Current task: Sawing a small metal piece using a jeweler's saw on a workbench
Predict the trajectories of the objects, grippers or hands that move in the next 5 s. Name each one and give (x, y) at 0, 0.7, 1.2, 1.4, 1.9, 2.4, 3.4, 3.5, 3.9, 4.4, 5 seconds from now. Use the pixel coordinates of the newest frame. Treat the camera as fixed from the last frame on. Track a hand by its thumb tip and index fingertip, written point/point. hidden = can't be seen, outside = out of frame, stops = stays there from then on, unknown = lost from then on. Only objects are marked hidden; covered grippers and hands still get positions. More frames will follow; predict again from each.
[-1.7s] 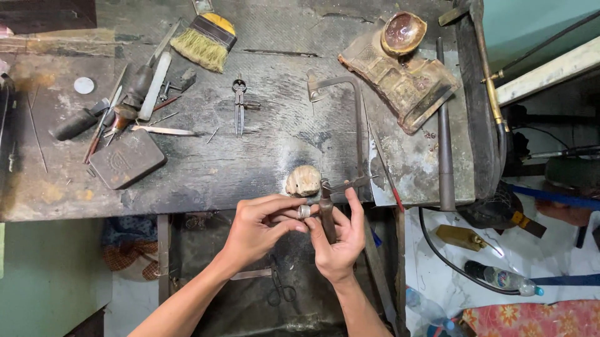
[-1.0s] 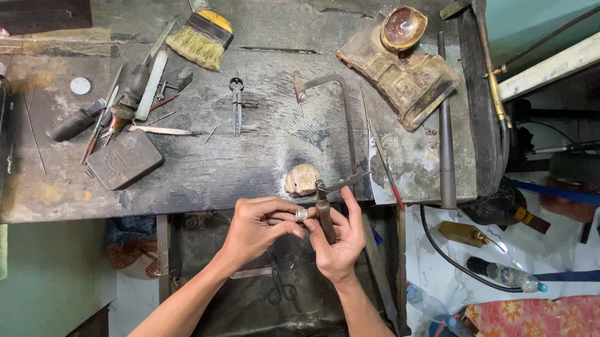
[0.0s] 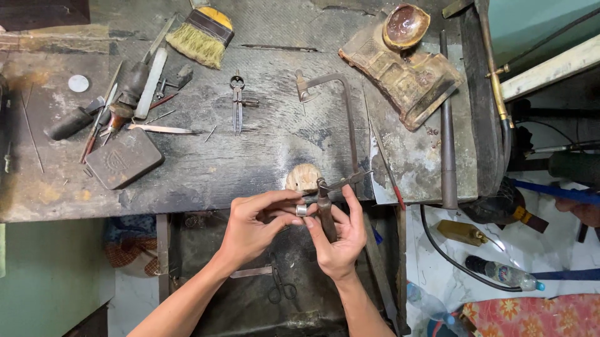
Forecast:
jeweler's saw: (353, 148) (365, 151) (392, 172) (347, 216) (365, 185) (320, 194) (279, 191) (279, 191) (279, 192) (278, 192) (294, 214)
small silver ring: (301, 210) (291, 206) (282, 187) (286, 177) stops
left hand: (300, 217)/(300, 195) (295, 212)/(289, 187) (287, 195)/(277, 175) (290, 184)/(287, 169) (286, 188)/(284, 173) (282, 187)/(281, 181) (275, 182)/(277, 186) stops
right hand: (309, 219)/(344, 186) (339, 220)/(352, 184) (341, 243)/(366, 207) (339, 253)/(350, 219) (324, 248)/(339, 214) (314, 250)/(321, 231) (299, 234)/(298, 215) (299, 234)/(298, 215) (299, 234)/(298, 215) (298, 234)/(297, 214) (303, 253)/(309, 236)

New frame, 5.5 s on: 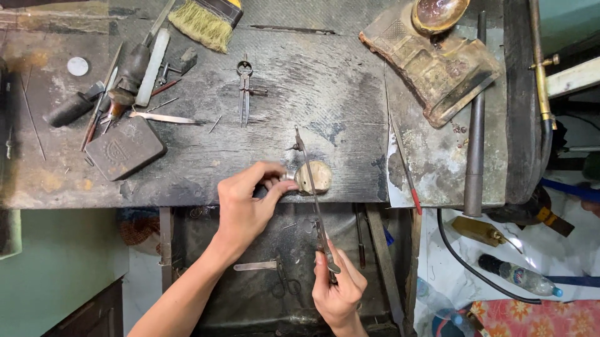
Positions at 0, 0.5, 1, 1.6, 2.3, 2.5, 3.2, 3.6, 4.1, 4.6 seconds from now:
jeweler's saw: (316, 201) (306, 194) (290, 191) (285, 189) (286, 191) (288, 194) (384, 163) (412, 166) (409, 161) (406, 160)
small silver ring: (290, 176) (290, 176) (289, 177) (289, 178) (290, 176) (289, 177) (301, 214) (305, 224) (307, 221) (307, 218)
left hand: (297, 183)/(285, 176) (290, 183)/(288, 175) (282, 182)/(283, 180) (282, 181)/(284, 181) (281, 179)/(282, 183) (280, 179)/(283, 182) (299, 217)/(300, 211) (301, 230)/(301, 218) (303, 226)/(304, 212) (303, 227)/(300, 213)
right hand: (318, 256)/(326, 242) (313, 247)/(319, 229) (308, 237)/(309, 219) (305, 234)/(305, 215) (305, 236)/(305, 216) (307, 239)/(306, 219) (313, 224)/(326, 207) (312, 228)/(333, 203) (315, 225)/(336, 199) (313, 224)/(329, 205)

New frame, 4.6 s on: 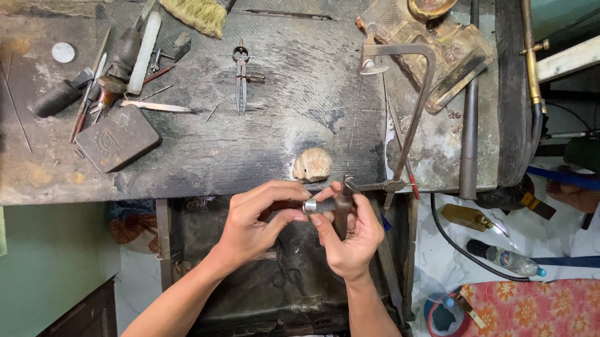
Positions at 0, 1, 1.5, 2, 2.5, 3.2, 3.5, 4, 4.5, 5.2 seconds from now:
jeweler's saw: (407, 145) (372, 175) (310, 180) (311, 173) (309, 172) (295, 175) (302, 189) (305, 174) (314, 171) (319, 189)
small silver ring: (309, 206) (290, 164) (296, 164) (297, 163) (296, 163) (293, 164) (294, 163) stops
left hand: (307, 214)/(303, 200) (288, 167)/(288, 157) (294, 168)/(293, 157) (292, 167)/(292, 162) (290, 165)/(291, 163) (289, 165)/(288, 166) (289, 164)/(289, 164) (290, 167)/(292, 160) (290, 165)/(296, 163) (294, 164)/(293, 164)
right hand: (316, 212)/(331, 192) (336, 237)/(361, 205) (318, 237)/(324, 216) (313, 231)/(313, 216) (312, 230)/(313, 214) (313, 230)/(314, 209) (313, 243)/(317, 224) (315, 231)/(316, 219) (311, 229)/(312, 211) (312, 250)/(313, 233)

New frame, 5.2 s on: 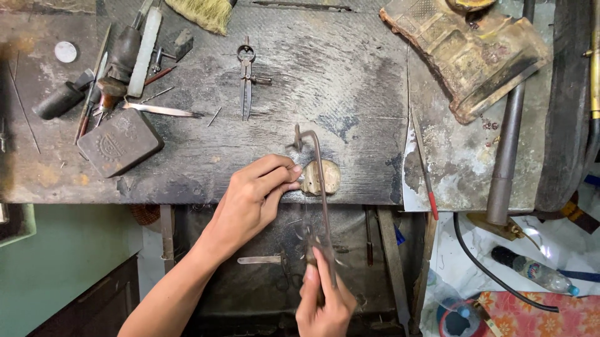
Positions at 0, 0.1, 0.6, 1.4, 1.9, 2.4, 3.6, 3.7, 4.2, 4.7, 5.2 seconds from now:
jeweler's saw: (324, 204) (325, 201) (323, 191) (333, 190) (325, 181) (323, 188) (324, 197) (322, 182) (328, 212) (321, 182) (324, 208)
right hand: (312, 269)/(315, 251) (312, 267)/(316, 247) (309, 259)/(315, 238) (320, 257)/(324, 237) (316, 249)/(320, 227) (311, 255)/(317, 235) (315, 263)/(319, 240) (313, 252)/(317, 228) (321, 281)/(324, 257) (314, 252)/(318, 227) (317, 280)/(323, 255)

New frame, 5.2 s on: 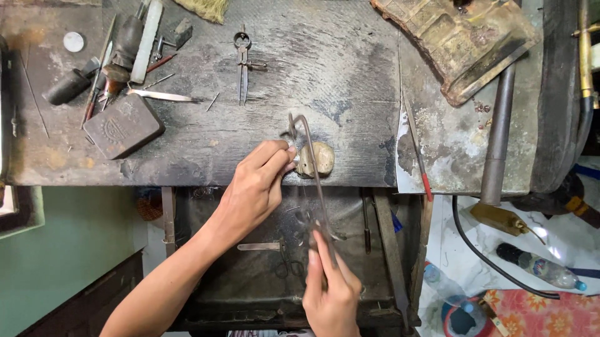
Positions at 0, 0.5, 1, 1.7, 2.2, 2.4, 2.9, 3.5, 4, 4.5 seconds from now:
jeweler's saw: (319, 187) (317, 170) (318, 183) (319, 189) (320, 176) (319, 191) (318, 169) (318, 177) (316, 196) (316, 180)
right hand: (312, 256)/(318, 232) (310, 235)/(312, 212) (309, 252)/(313, 230) (309, 255)/(314, 232) (308, 240)/(313, 219) (308, 255)/(313, 236) (308, 235)/(313, 215) (306, 241)/(312, 219) (301, 252)/(310, 234) (301, 240)/(308, 222)

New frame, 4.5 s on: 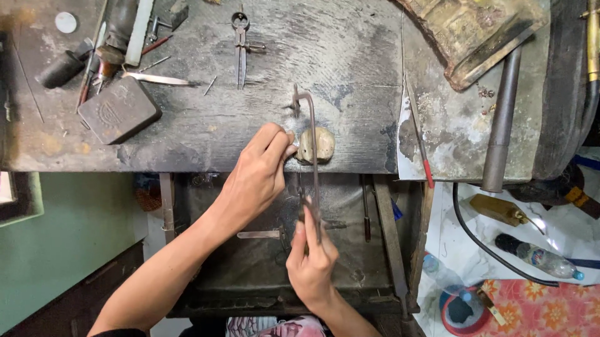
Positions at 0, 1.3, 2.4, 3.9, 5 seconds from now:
jeweler's saw: (315, 167) (351, 160) (353, 159) (316, 147) (313, 144)
small silver ring: (294, 143) (275, 155) (274, 164) (294, 145) (293, 143)
left hand: (289, 145)/(288, 154) (276, 163)/(268, 156) (285, 174)/(266, 169) (288, 147)/(289, 144) (286, 143)/(289, 143)
right hand: (299, 227)/(307, 209) (331, 211)/(335, 196) (329, 212)/(336, 195) (300, 211)/(303, 191) (295, 211)/(302, 187)

